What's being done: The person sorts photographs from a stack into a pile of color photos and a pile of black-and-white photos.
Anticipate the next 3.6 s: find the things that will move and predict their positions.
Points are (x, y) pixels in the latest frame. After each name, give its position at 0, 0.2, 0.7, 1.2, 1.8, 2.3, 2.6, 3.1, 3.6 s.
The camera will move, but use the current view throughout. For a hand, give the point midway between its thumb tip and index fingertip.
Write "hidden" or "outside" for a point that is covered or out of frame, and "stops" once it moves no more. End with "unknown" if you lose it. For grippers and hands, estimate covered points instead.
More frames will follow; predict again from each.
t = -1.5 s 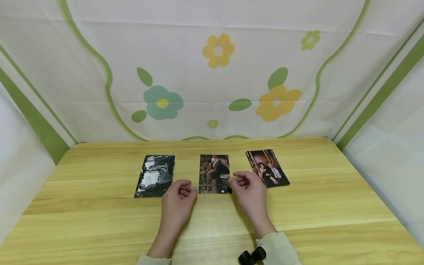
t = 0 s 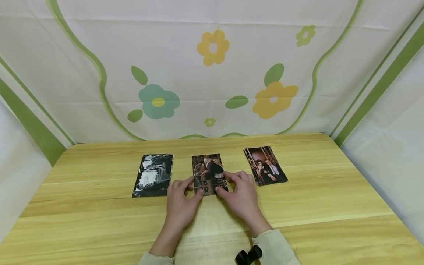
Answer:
color photo of a person in a dark vest against an ornate brown background: (209, 174) (210, 174) (208, 172) (208, 167) (211, 166) (246, 160) (267, 159) (265, 163) (264, 165)
left hand: (198, 185) (197, 183) (196, 184) (195, 179) (197, 177) (237, 170) (259, 166) (262, 171) (261, 181)
right hand: (220, 182) (220, 182) (220, 181) (222, 174) (225, 171) (263, 163) (286, 161) (287, 165) (282, 169)

